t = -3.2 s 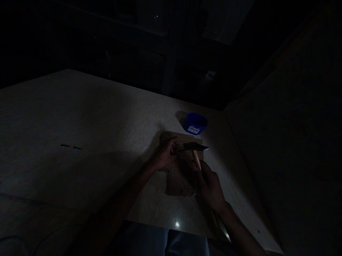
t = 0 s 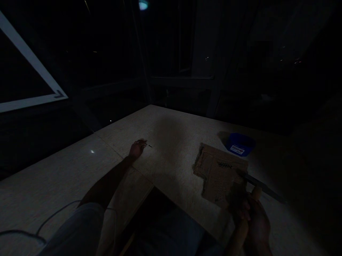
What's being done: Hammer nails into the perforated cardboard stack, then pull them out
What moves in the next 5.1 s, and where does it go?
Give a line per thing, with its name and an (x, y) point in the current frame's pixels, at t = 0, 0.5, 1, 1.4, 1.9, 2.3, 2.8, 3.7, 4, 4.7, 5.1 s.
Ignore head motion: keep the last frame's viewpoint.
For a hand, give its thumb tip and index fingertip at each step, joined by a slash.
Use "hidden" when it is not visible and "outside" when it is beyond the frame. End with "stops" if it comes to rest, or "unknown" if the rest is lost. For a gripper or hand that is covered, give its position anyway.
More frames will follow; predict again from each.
wooden-handled hammer: hidden (250, 203) (250, 206) (248, 204) (248, 203) (248, 202) (247, 203) (243, 197) (247, 188) (235, 173) (233, 173)
small dark nail: (150, 146) (153, 143) (196, 152) (216, 157) (218, 161) (218, 161) (219, 161) (218, 161) (219, 161) (217, 162) (216, 162)
left hand: (145, 145)/(147, 142) (153, 144)/(152, 145) (199, 152)/(196, 151) (217, 158)/(215, 156) (216, 162)/(218, 161) stops

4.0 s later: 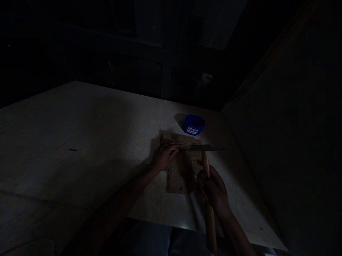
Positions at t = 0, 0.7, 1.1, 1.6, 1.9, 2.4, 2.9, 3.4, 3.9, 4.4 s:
wooden-handled hammer: (207, 174) (196, 161) (193, 160) (191, 161) (194, 162) (190, 161) (191, 162) (190, 161) (191, 161) (204, 171)
right hand: (201, 173)/(196, 166) (194, 163)/(187, 161) (192, 162)/(187, 164) (188, 162)/(185, 165) (192, 162)/(187, 162) (190, 163)/(185, 165) (190, 164)/(185, 164) (191, 166)/(185, 165) (190, 164)/(185, 162) (202, 168)/(196, 172)

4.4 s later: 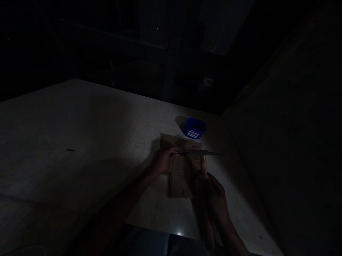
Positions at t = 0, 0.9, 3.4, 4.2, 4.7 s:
wooden-handled hammer: (205, 176) hidden (211, 194) stops
small dark nail: (71, 150) (71, 150) (175, 149) (179, 151) (178, 151)
left hand: (176, 155)/(179, 150) (144, 154)/(146, 153) (174, 149)/(175, 148) (175, 152)/(180, 152) (175, 152)/(179, 150)

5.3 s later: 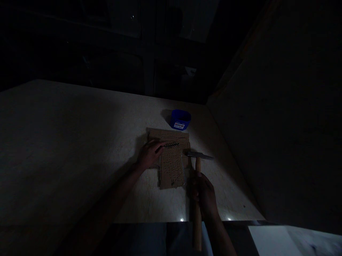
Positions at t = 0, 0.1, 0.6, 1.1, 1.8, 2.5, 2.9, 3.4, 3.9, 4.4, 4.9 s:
wooden-handled hammer: (198, 179) (198, 179) (198, 178) (199, 180) (193, 166) (185, 162) (184, 162) (176, 159) (176, 157) (177, 157) (187, 153)
right hand: (197, 173)/(195, 181) (197, 173)/(195, 181) (197, 173)/(196, 180) (198, 173)/(195, 182) (190, 164)/(186, 166) (182, 162)/(177, 157) (181, 161)/(176, 157) (176, 161)/(171, 158) (175, 161)/(170, 157) (176, 161)/(170, 157) (184, 156)/(180, 153)

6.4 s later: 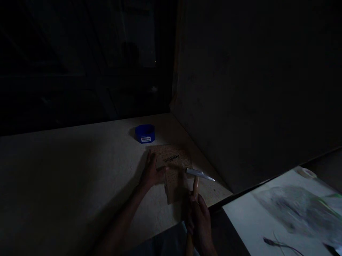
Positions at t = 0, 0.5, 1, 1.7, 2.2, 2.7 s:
wooden-handled hammer: (194, 196) (202, 213) (173, 185) (160, 167) (158, 166) (158, 165)
perforated cardboard stack: (172, 171) (186, 164) stops
right hand: (192, 197)/(189, 199) (200, 217)/(193, 214) (172, 198)/(167, 180) (162, 176)/(160, 164) (158, 173)/(159, 164) (157, 171)/(157, 163)

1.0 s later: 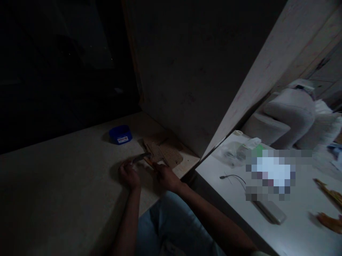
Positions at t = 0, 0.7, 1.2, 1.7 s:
wooden-handled hammer: (156, 168) (143, 159) (140, 159) (140, 158)
right hand: (158, 177)/(150, 166) (146, 166)/(141, 157) (141, 164)/(141, 158) (140, 163)/(139, 157)

